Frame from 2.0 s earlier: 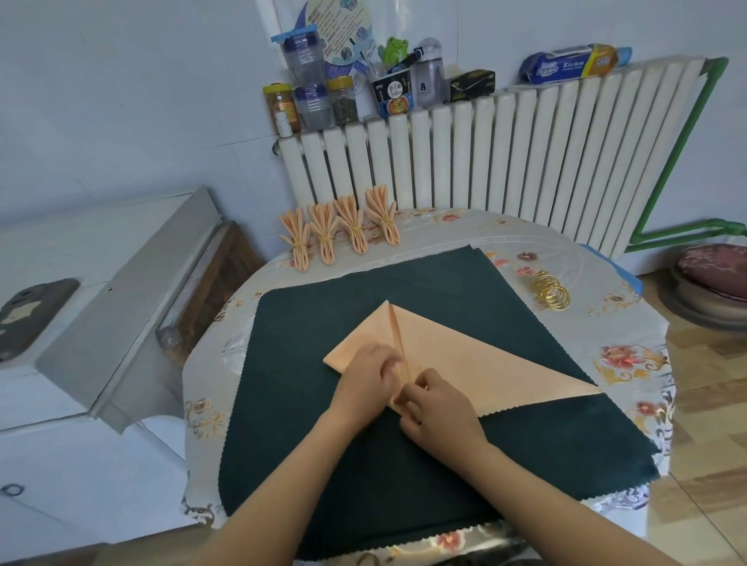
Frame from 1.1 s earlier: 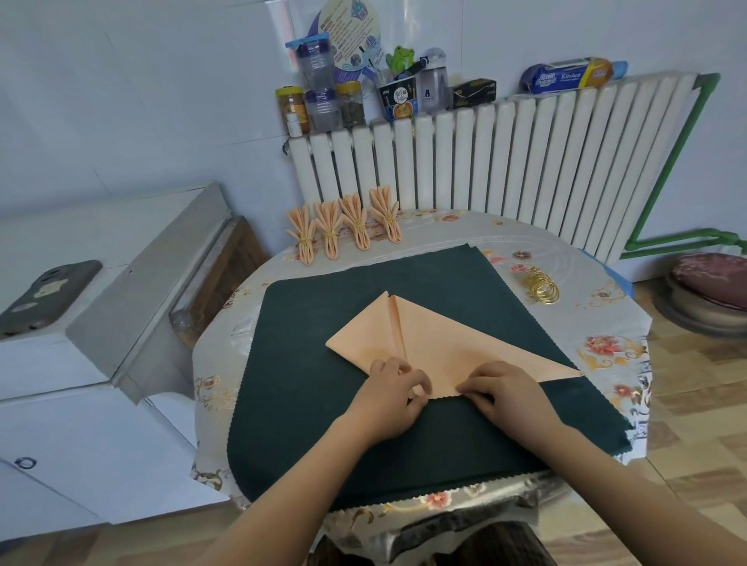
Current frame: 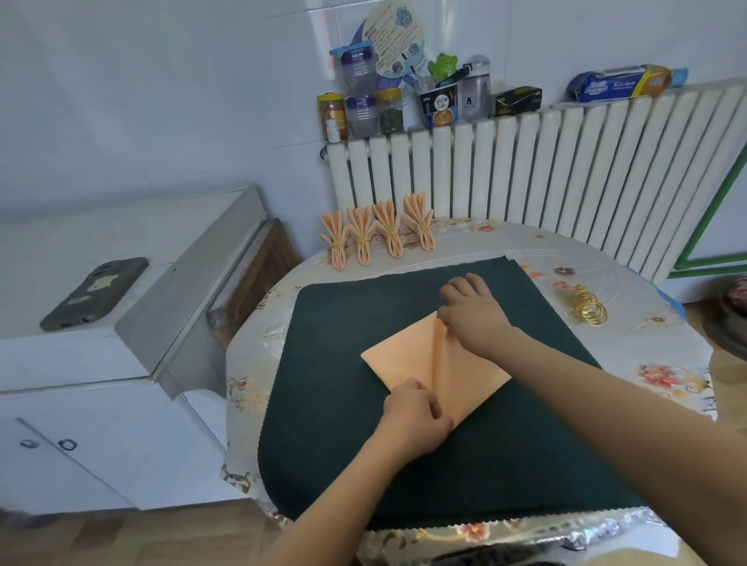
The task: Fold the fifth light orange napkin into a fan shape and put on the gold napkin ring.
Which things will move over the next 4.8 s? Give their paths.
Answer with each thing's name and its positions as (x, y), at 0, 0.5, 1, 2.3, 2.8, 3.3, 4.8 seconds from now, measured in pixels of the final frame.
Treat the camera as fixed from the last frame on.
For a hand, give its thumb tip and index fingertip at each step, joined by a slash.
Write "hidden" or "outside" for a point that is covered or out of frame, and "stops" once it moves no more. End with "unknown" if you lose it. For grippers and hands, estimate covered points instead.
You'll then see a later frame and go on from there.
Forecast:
light orange napkin: (441, 364) (430, 362) (435, 355) (445, 399) (444, 401) (446, 399) (443, 385)
left hand: (449, 412)/(442, 419) (440, 402)/(445, 377) (422, 382)/(444, 383) (421, 392)/(427, 366) (415, 410)/(442, 382) (435, 439)/(434, 426) (417, 391)/(432, 378)
right hand: (455, 318)/(443, 310) (443, 321)/(450, 307) (429, 375)/(434, 375) (482, 395)/(474, 396) (500, 426)/(486, 411) (483, 427)/(491, 428) (486, 401)/(477, 402)

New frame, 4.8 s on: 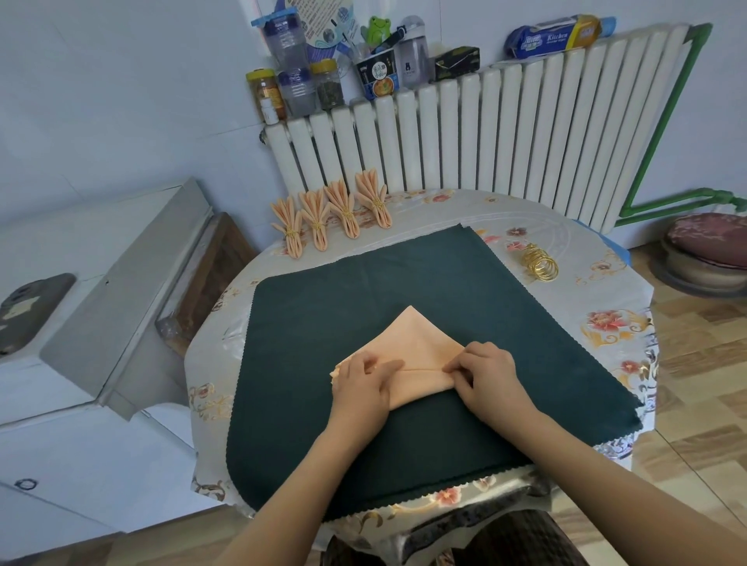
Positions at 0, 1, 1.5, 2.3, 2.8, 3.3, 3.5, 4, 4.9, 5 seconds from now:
light orange napkin: (412, 362) (420, 381) (422, 377) (423, 374) (415, 381) (410, 382) (410, 382) (428, 345) (393, 389) (393, 388)
left hand: (387, 372)/(401, 356) (431, 345)/(432, 341) (419, 365)/(439, 341) (413, 371)/(435, 355) (418, 372)/(423, 371) (420, 371)/(426, 349) (421, 373)/(417, 364) (418, 331)/(419, 332) (384, 395)/(347, 389) (382, 393)/(345, 390)
right hand: (455, 371)/(446, 374) (444, 375)/(447, 379) (458, 376)/(457, 373) (500, 402)/(470, 380) (443, 363)/(444, 360) (438, 370)/(447, 358) (442, 367)/(451, 365) (447, 346)/(444, 343) (439, 370)/(427, 362) (436, 371)/(423, 360)

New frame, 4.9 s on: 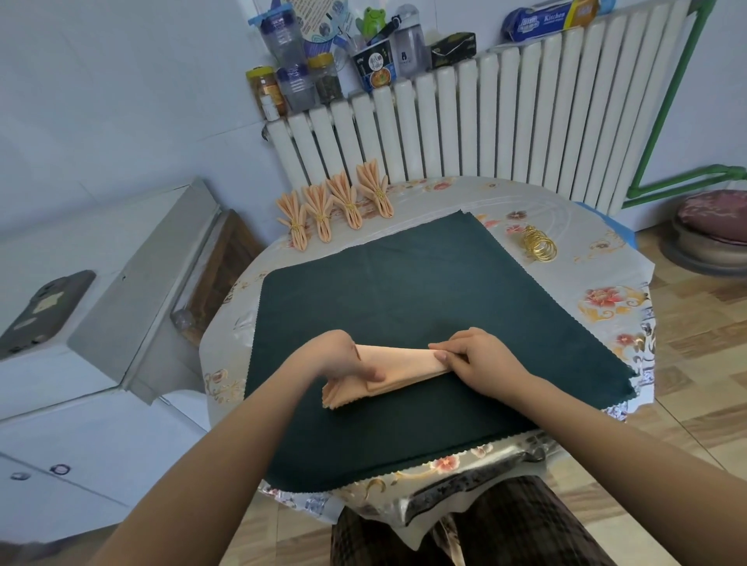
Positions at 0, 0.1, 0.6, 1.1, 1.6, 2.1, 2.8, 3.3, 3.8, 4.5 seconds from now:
light orange napkin: (394, 368) (395, 367) (405, 367) (413, 354) (412, 329) (431, 267) (440, 266) (428, 319) (388, 340) (388, 364)
gold napkin ring: hidden hidden hidden hidden hidden hidden (540, 242) (481, 315) (419, 352) (407, 383)
left hand: (386, 374)/(351, 369) (385, 373)/(349, 370) (399, 379)/(397, 365) (408, 353)/(406, 339) (411, 328)/(406, 321) (432, 270)/(427, 266) (439, 271)/(435, 269) (421, 315)/(423, 311) (413, 340)/(413, 346) (397, 355)/(414, 350)
right hand: (438, 349)/(427, 342) (435, 349)/(423, 341) (436, 375)/(432, 366) (436, 353)/(440, 356) (437, 336)/(438, 339) (524, 253)/(556, 232) (519, 261)/(540, 242) (461, 346)/(462, 316) (407, 379)/(420, 342) (395, 387)/(408, 384)

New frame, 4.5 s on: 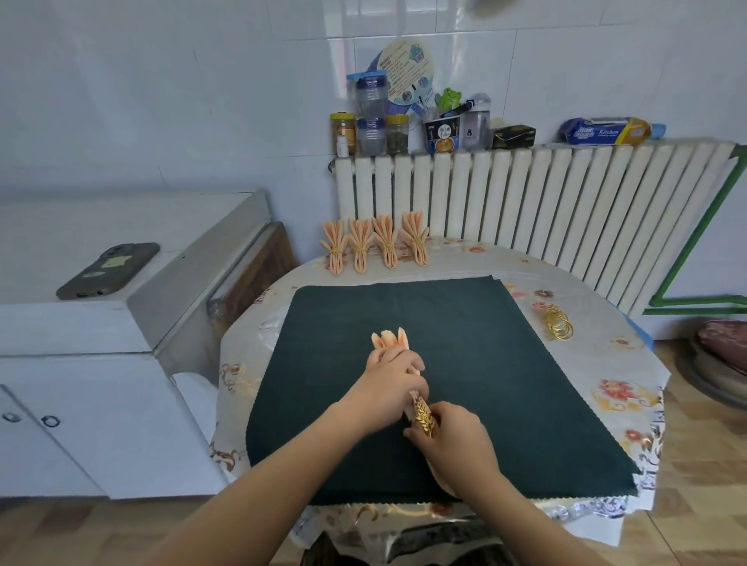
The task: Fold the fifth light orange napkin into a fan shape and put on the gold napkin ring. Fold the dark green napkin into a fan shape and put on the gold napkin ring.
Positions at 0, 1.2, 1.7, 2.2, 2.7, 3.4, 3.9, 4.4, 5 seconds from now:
light orange napkin: (411, 394) (419, 406) (434, 367) (453, 278) (447, 248) (444, 238) stops
gold napkin ring: (425, 417) (421, 411) (434, 370) (454, 282) (448, 250) (445, 241) stops
left hand: (413, 391)/(429, 390) (401, 377)/(397, 384) (414, 348)/(419, 353) (450, 269)/(445, 275) (449, 246)/(449, 248) (441, 243)/(441, 250) (438, 293)/(441, 288) (426, 389)/(432, 374) (423, 495)/(425, 479)
right hand: (405, 421)/(417, 422) (422, 387)/(422, 393) (445, 355)/(440, 358) (464, 265)/(460, 267) (454, 240)/(454, 246) (462, 247)/(456, 249) (455, 290)/(449, 286) (449, 388)/(439, 382) (465, 494)/(464, 489)

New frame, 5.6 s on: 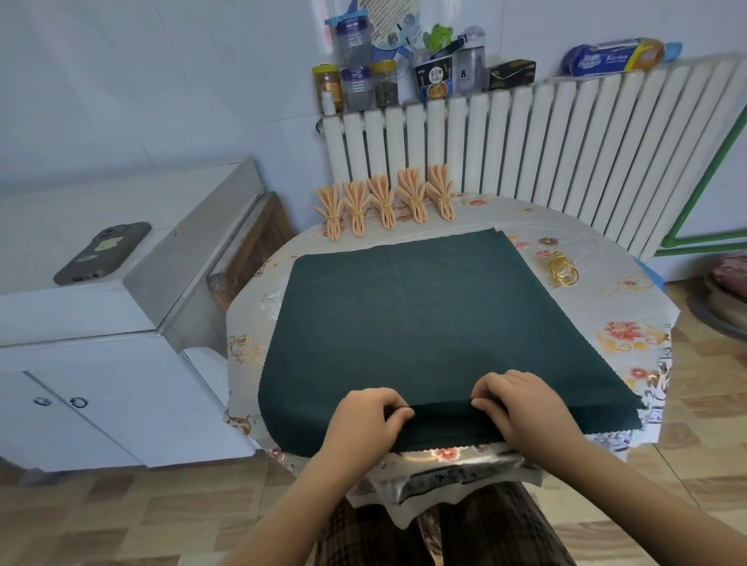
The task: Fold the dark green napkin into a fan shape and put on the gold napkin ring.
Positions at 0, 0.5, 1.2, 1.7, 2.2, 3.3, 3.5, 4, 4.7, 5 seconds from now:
dark green napkin: (426, 329) (433, 364) (414, 369) (414, 372) (411, 367) (439, 354) (437, 349) (427, 341) (408, 335) (406, 332)
left hand: (414, 401)/(412, 404) (363, 370)/(341, 394) (343, 294)/(342, 301) (340, 284)/(341, 290) (338, 294)/(342, 289) (434, 306)/(421, 283) (434, 306)/(422, 283) (422, 303)/(419, 284) (350, 351)/(340, 327) (313, 316)/(317, 314)
right hand: (478, 405)/(482, 408) (502, 334)/(514, 347) (438, 273)/(441, 273) (443, 285)/(446, 286) (441, 283)/(447, 283) (440, 286)/(445, 284) (487, 269)/(482, 260) (444, 314)/(435, 307) (408, 331)/(405, 312) (386, 346)/(384, 325)

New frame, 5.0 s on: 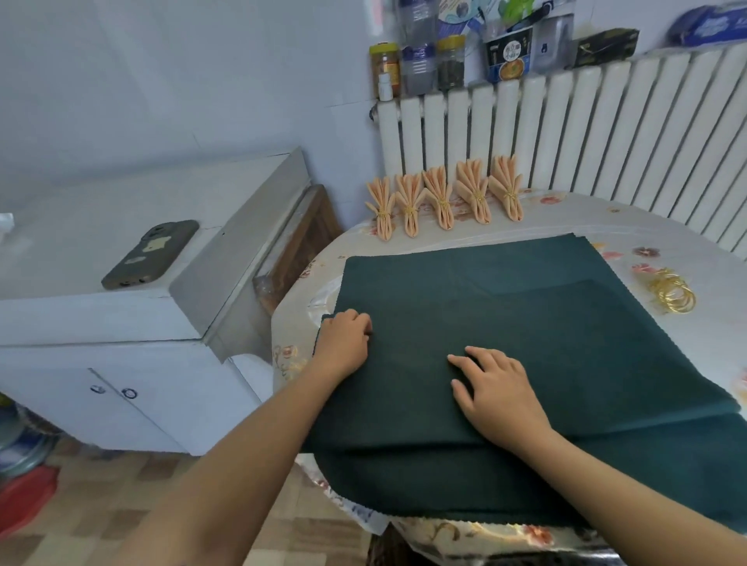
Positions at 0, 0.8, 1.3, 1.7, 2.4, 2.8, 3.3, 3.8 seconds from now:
dark green napkin: (473, 356) (481, 358) (486, 359) (485, 361) (492, 360) (497, 365) stops
left hand: (366, 329)/(370, 326) (438, 380)/(429, 364) (404, 372)/(410, 358) (423, 398)/(414, 363) (425, 404)/(417, 365) (430, 403)/(416, 363) (464, 329)/(461, 305) (464, 328)/(461, 303)
right hand: (452, 374)/(449, 348) (467, 363)/(456, 342) (459, 373)/(464, 390) (455, 382)/(454, 390) (464, 404)/(465, 404) (480, 422)/(472, 393) (483, 428)/(481, 417) (509, 338)/(500, 327)

